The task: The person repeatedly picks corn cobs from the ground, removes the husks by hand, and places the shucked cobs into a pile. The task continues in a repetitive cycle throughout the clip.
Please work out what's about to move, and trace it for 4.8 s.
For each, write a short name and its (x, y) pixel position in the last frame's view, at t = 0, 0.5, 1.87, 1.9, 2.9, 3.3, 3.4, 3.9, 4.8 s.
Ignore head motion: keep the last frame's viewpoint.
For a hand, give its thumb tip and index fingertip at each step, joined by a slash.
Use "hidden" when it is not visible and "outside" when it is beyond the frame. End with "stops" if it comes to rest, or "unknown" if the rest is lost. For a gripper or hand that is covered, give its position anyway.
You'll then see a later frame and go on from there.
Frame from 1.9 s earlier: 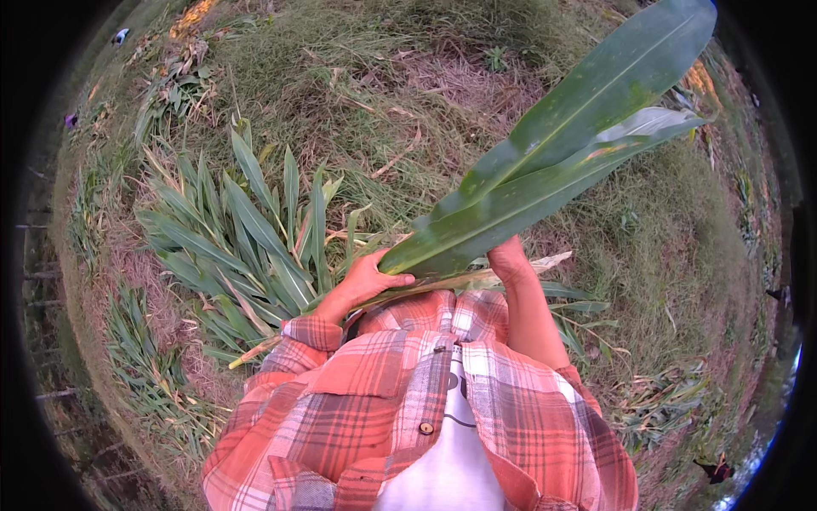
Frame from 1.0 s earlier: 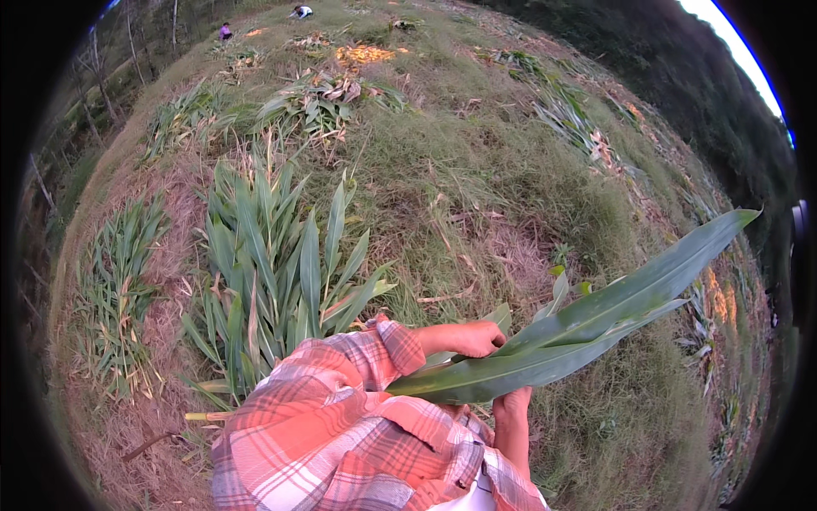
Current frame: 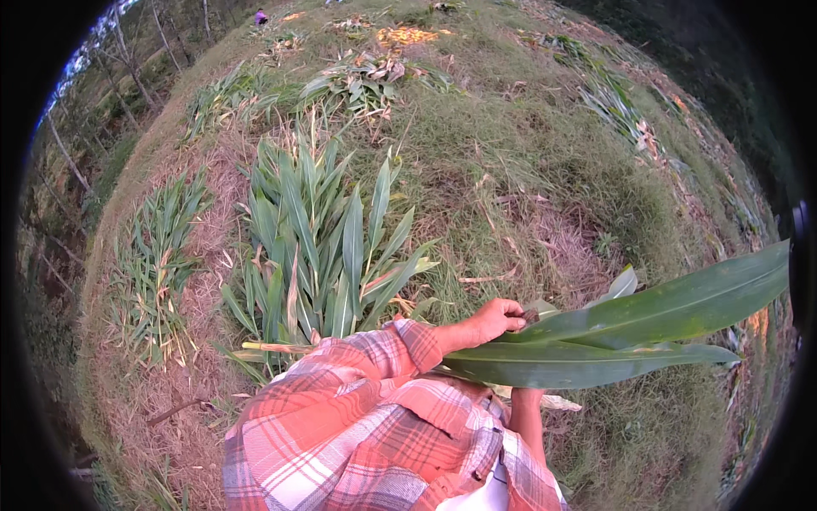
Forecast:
corn stalk with broad green leaves: (504, 355) (527, 324) (502, 339) (504, 338) (482, 329) (480, 345) (479, 342) (491, 295) (382, 281)
yellow corn cob: hidden (543, 347) (527, 364) (528, 363) (514, 354) (506, 368) (507, 363) (530, 343) (575, 372)
left hand: (523, 325)/(524, 324) (534, 339)/(534, 342) (499, 387)/(506, 362) (500, 387)/(507, 363) (480, 364)/(481, 341) (473, 372)/(475, 346) (476, 368)/(475, 343) (501, 332)/(490, 307) (387, 315)/(375, 305)
right hand: (538, 345)/(539, 336) (574, 344)/(564, 338) (572, 362)/(562, 353) (568, 361)/(558, 351) (585, 403)/(591, 401) (510, 388)/(523, 360) (509, 384)/(528, 356) (518, 359)/(552, 348) (586, 371)/(574, 359)

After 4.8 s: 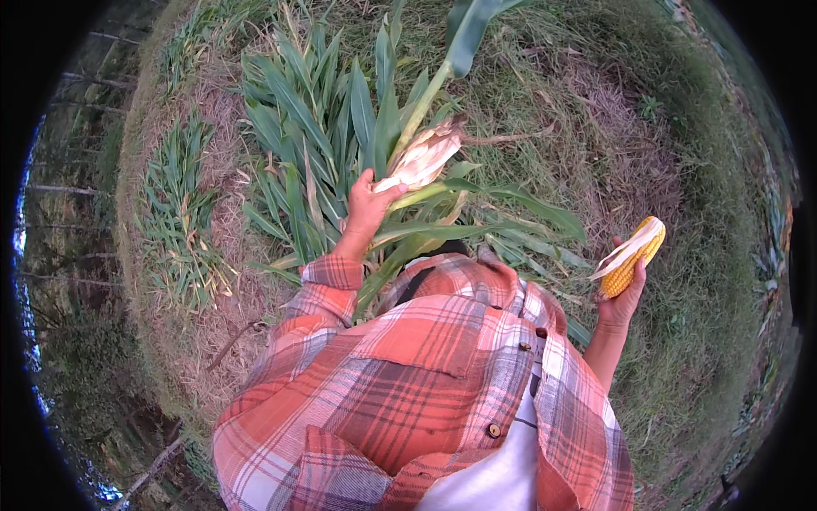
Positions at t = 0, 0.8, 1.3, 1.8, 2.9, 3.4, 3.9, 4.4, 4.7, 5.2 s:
corn stalk with broad green leaves: (398, 151) (330, 203) (341, 201) (356, 107) stops
yellow corn cob: (631, 257) (567, 203) hidden hidden hidden hidden hidden hidden hidden hidden
corn stalk with spotted leaves: (511, 249) (511, 249) (511, 249) (511, 249) (513, 233) (569, 226) (605, 218) (594, 231) (622, 209) (674, 177)
orange-yellow corn cob with brown husk: hidden hidden hidden hidden (496, 240) (530, 245) (593, 256) (581, 225) (588, 213) (672, 204)
left hand: (401, 190)/(387, 181) (389, 249)/(385, 255) (404, 242)/(400, 245) (437, 263)/(432, 259) (445, 259)/(444, 250) (568, 269)/(583, 243) (582, 222)/(568, 213) (551, 188)/(567, 169) (561, 234)/(588, 198) (647, 214)/(665, 177)
right hand: (644, 259)/(629, 239) (587, 192)/(573, 185) (516, 204)/(513, 202) (508, 304)/(506, 306) (516, 252)/(515, 254) (564, 247)/(561, 241) (612, 294)/(602, 285) (569, 225)/(586, 213) (597, 218)/(610, 204) (713, 229)/(702, 199)

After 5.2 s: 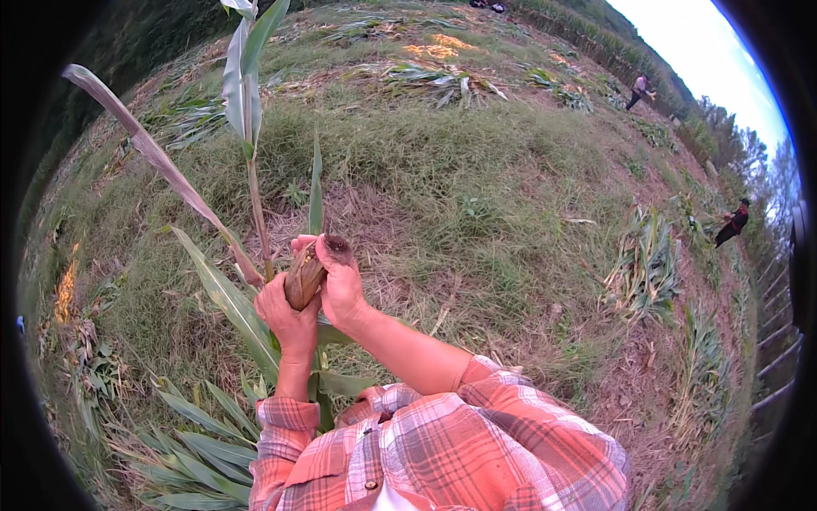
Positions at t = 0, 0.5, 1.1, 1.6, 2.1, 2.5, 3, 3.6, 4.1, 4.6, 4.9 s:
corn stalk with spotted leaves: (273, 284) (271, 268) (278, 269) (291, 269) (290, 304) (288, 272) (304, 248) (340, 283) (347, 294) (342, 318) (339, 325)
orange-yellow corn cob with brown husk: (306, 273) (308, 245) (315, 259) (311, 278) (325, 290) (299, 280) (290, 263) (299, 277) (304, 292) (304, 309) (311, 320)
left hand: (318, 293)/(287, 273) (316, 261)/(287, 244) (323, 281)/(292, 257) (313, 281)/(293, 264) (338, 292)/(318, 271) (307, 272)/(290, 263) (269, 248)/(283, 247) (241, 240)/(274, 244) (248, 255)/(289, 255) (274, 261)/(289, 261) (282, 258)/(299, 268)
right hand: (325, 238)/(306, 241) (338, 202)/(313, 209) (332, 223)/(322, 225) (321, 259)/(318, 262) (340, 271)/(330, 273) (327, 264)/(319, 261) (325, 263)/(315, 266) (417, 325)/(419, 331) (345, 340)/(340, 300) (343, 357)/(337, 334) (339, 364)/(336, 343)

